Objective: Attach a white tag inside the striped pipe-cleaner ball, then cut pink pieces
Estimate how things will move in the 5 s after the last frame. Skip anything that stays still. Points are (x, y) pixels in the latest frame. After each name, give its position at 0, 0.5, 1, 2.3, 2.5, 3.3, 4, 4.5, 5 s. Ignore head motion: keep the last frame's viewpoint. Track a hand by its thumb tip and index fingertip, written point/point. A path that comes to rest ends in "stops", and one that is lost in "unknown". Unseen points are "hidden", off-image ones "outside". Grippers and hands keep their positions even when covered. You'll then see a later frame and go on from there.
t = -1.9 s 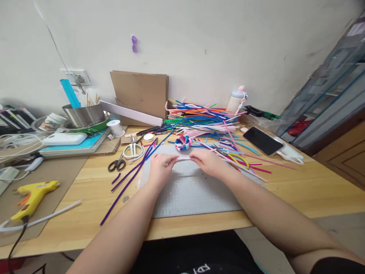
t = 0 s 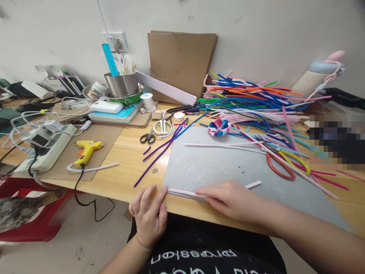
left hand: (161, 203)/(166, 189) (162, 200)/(166, 189) (163, 199)/(166, 188) (162, 201)/(166, 189) (159, 202)/(164, 187) (172, 210)/(175, 192) (181, 217)/(176, 193) (181, 215)/(177, 192) (182, 213)/(178, 192)
right hand: (210, 199)/(196, 196) (230, 197)/(218, 195) (227, 198)/(212, 195) (219, 201)/(215, 204) (218, 202)/(216, 205) (217, 203)/(213, 205) stops

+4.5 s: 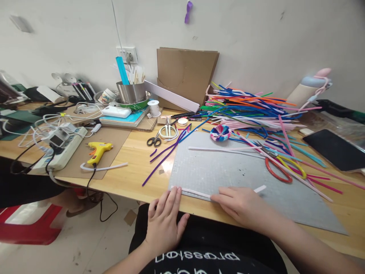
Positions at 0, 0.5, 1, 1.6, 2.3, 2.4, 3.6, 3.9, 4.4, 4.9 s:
long pale pink pipe cleaner: (218, 198) (219, 195) (219, 194) (218, 195) (219, 196) (219, 196) (214, 194) (220, 189) (245, 177) (239, 140)
right hand: (220, 201)/(214, 202) (221, 198)/(216, 201) (220, 195)/(213, 197) (221, 197)/(212, 199) (222, 200)/(213, 200) (223, 200)/(213, 200) (222, 200)/(212, 199) (231, 196)/(218, 191) (258, 184)/(245, 181) (288, 159)/(287, 161)

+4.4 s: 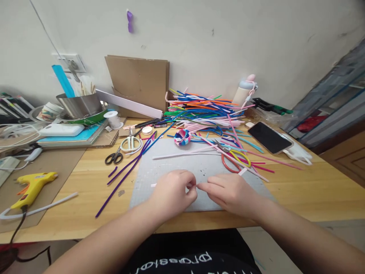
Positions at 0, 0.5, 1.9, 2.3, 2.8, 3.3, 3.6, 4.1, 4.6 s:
long pale pink pipe cleaner: (197, 185) (188, 150) (200, 147) (206, 157) (204, 158) (203, 155) (202, 156) (207, 159) (207, 160)
red and yellow handled scissors: (232, 159) (231, 159) (208, 194) (205, 196) (203, 197) stops
left hand: (192, 187)/(195, 189) (183, 163)/(181, 168) (186, 170)/(185, 173) (188, 175)/(184, 179) (188, 176)/(184, 179) (187, 175)/(183, 178) (187, 176)/(183, 179) stops
right hand: (207, 190)/(199, 189) (237, 155)/(237, 156) (200, 201)/(208, 198) (194, 202)/(207, 205) (194, 198)/(205, 209) (192, 195)/(205, 207) (194, 202)/(203, 205) (194, 200)/(205, 212) (194, 196)/(206, 210)

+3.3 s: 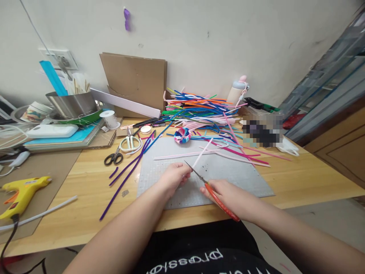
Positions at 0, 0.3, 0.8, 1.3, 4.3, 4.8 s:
short pale pink pipe-cleaner piece: hidden hidden hidden (186, 179) (173, 176) (173, 176)
red and yellow handled scissors: (210, 189) (210, 189) (211, 192) (211, 191) (210, 174) (210, 174)
left hand: (192, 171)/(189, 173) (192, 171)/(189, 174) (193, 174)/(190, 176) (194, 173)/(190, 176) (168, 154)/(174, 154) (168, 154)/(175, 154)
right hand: (200, 189)/(211, 200) (201, 196)/(209, 198) (201, 194)/(212, 205) (201, 189)/(213, 202) (265, 139)/(263, 128) (265, 138)/(263, 128)

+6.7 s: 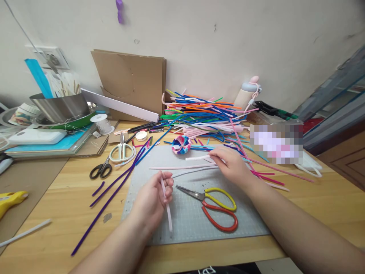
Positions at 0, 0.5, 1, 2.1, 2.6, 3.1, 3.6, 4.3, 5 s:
long pale pink pipe cleaner: (208, 157) (202, 198) (208, 177) (193, 249) (155, 262) (132, 255) (132, 252) (153, 244) (155, 245)
short pale pink pipe-cleaner piece: (167, 203) (158, 194) (158, 185) (172, 214) stops
left hand: (164, 172)/(170, 175) (148, 170)/(150, 169) (149, 161)/(155, 160) (157, 250)/(161, 250) (140, 256)/(145, 255) (111, 271)/(117, 258) (114, 271)/(120, 249) (118, 267)/(121, 246) (119, 263)/(121, 243)
right hand: (212, 157)/(207, 159) (209, 208)/(208, 203) (213, 178)/(214, 185) (192, 238)/(196, 237) (168, 258)/(155, 255) (149, 249)/(135, 251) (146, 250)/(134, 251) (179, 230)/(175, 236) (191, 234)/(178, 241)

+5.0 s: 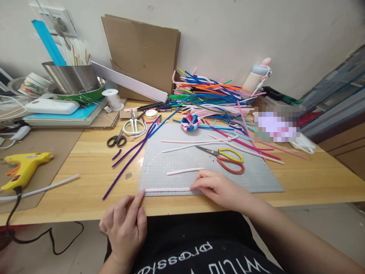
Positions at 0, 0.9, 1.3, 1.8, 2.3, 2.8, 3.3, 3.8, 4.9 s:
long pale pink pipe cleaner: (173, 190) (174, 190) (174, 189) (173, 189) (175, 191) (174, 191) (178, 170) (219, 159) (219, 171)
red and yellow handled scissors: (224, 158) (224, 158) (224, 158) (224, 158) (224, 158) (224, 158) (224, 158) (225, 155) (242, 177)
left hand: (140, 207)/(142, 191) (139, 207)/(142, 192) (139, 206)/(141, 191) (139, 207)/(142, 191) (140, 211)/(143, 195) (139, 212)/(143, 194) (208, 179)/(211, 179) (232, 158)/(228, 161) (243, 146)/(237, 153)
right hand: (201, 187)/(190, 191) (205, 189)/(201, 194) (204, 189)/(202, 193) (204, 190)/(203, 193) (202, 190)/(202, 195) (205, 191)/(203, 195) (217, 179)/(216, 182) (230, 157)/(228, 155) (240, 195)/(246, 177)

